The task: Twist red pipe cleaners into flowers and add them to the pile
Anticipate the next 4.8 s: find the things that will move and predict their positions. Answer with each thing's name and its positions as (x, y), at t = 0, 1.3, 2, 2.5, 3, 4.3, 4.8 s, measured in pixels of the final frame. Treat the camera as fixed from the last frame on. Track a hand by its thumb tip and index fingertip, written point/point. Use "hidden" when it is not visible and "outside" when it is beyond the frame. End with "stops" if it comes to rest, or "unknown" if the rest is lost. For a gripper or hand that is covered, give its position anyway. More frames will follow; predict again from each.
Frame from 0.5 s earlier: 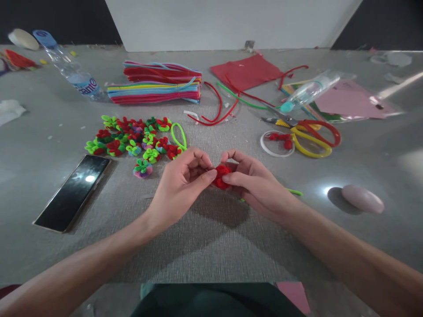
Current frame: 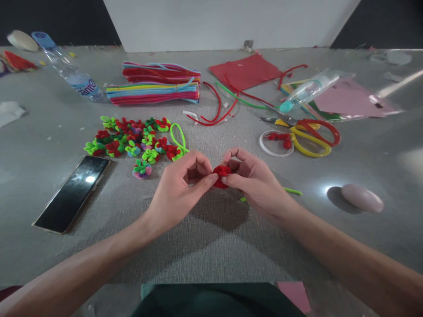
red pipe cleaner flower: (221, 176) (220, 181) (213, 175) (211, 176) (211, 178) (213, 179) (215, 176)
left hand: (218, 176)/(210, 177) (213, 179)/(217, 184) (210, 173)/(210, 170) (206, 179)/(208, 175) (204, 185)/(211, 176) (209, 181)/(218, 178) (216, 185)/(222, 174)
right hand: (219, 178)/(225, 165) (215, 187)/(220, 170) (218, 176)/(220, 174) (216, 180)/(218, 180) (217, 185)/(220, 180) (223, 180)/(226, 183) (220, 177)/(227, 179)

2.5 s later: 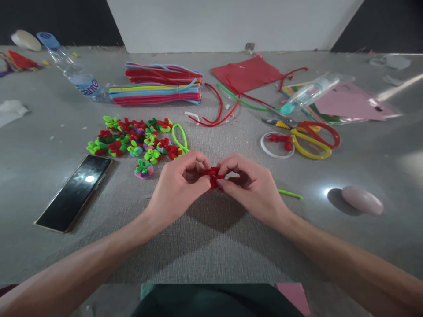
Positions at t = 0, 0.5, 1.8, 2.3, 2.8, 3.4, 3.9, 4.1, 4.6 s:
left hand: (208, 179)/(211, 175) (206, 185)/(213, 177) (211, 181)/(220, 179) (218, 185)/(224, 175) (219, 178)/(218, 170) (219, 178)/(218, 172) (211, 175)/(220, 170) (212, 176)/(219, 175) (216, 175)/(218, 176)
right hand: (218, 181)/(220, 180) (219, 186)/(222, 181) (225, 181)/(228, 183) (222, 177)/(229, 180) (226, 169)/(224, 171) (224, 170)/(222, 177) (222, 178)/(220, 180) (223, 179)/(220, 184) (225, 179)/(218, 185)

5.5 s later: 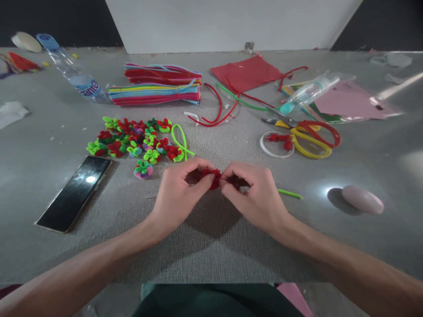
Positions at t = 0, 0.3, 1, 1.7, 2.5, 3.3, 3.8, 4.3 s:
left hand: (214, 175)/(218, 176) (213, 175)/(219, 176) (214, 174)/(216, 177) (212, 174)/(221, 174) (212, 177)/(216, 180) (211, 179)/(215, 186) (208, 179)/(205, 193) (213, 176)/(210, 188)
right hand: (225, 185)/(223, 191) (221, 182)/(232, 193) (221, 181)/(229, 192) (222, 173)/(223, 175) (221, 181)/(222, 177) (219, 185)/(218, 179) (219, 185)/(218, 180) (220, 180)/(223, 175)

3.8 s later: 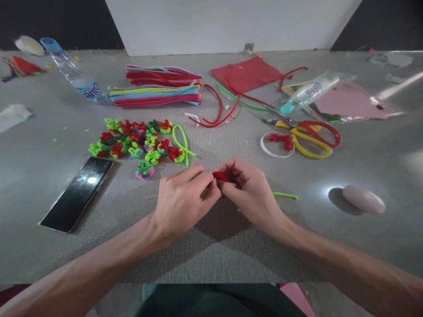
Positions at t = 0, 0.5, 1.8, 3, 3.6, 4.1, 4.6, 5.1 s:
left hand: (210, 179)/(207, 193) (214, 176)/(212, 188) (216, 173)/(217, 173) (216, 182)/(218, 176) (220, 185)/(219, 185) (222, 184)/(220, 186) (221, 177)/(216, 175) (214, 178)/(220, 177)
right hand: (220, 185)/(219, 181) (221, 180)/(224, 175) (224, 168)/(221, 171) (219, 172)/(217, 178) (220, 175)/(223, 180) (224, 177)/(223, 176) (225, 173)/(227, 175) (228, 172)/(233, 171)

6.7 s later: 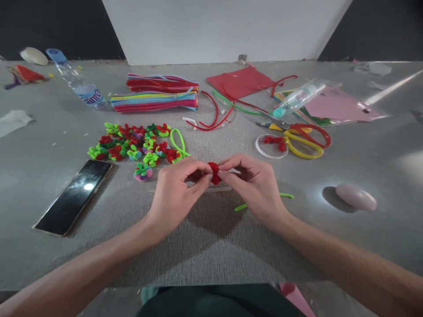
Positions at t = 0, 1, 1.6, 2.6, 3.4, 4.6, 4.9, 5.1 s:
left hand: (209, 174)/(214, 179) (215, 177)/(216, 172) (213, 182)/(215, 175) (210, 177)/(206, 172) (209, 168)/(205, 169) (212, 169)/(210, 168) (212, 168)/(212, 168) (209, 164)/(207, 169)
right hand: (218, 171)/(220, 174) (219, 170)/(218, 171) (217, 177)/(218, 175) (214, 183)/(214, 173) (219, 176)/(214, 183) (224, 173)/(216, 178) stops

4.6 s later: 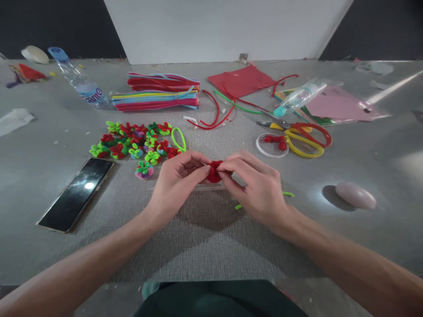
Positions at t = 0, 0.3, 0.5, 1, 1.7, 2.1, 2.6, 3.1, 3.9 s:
left hand: (213, 167)/(211, 166) (213, 166)/(213, 166) (210, 162)/(208, 167) (212, 165)/(206, 161) (217, 169)/(209, 164) (216, 172)/(214, 161) (212, 176)/(213, 168) (214, 175)/(217, 169) (211, 178)/(213, 176)
right hand: (225, 171)/(217, 175) (225, 172)/(218, 176) (224, 171)/(218, 176) (224, 167)/(224, 171) (224, 172)/(224, 176) (223, 171)/(220, 175) (219, 174)/(219, 173) (219, 172)/(220, 170) (218, 175)/(219, 175)

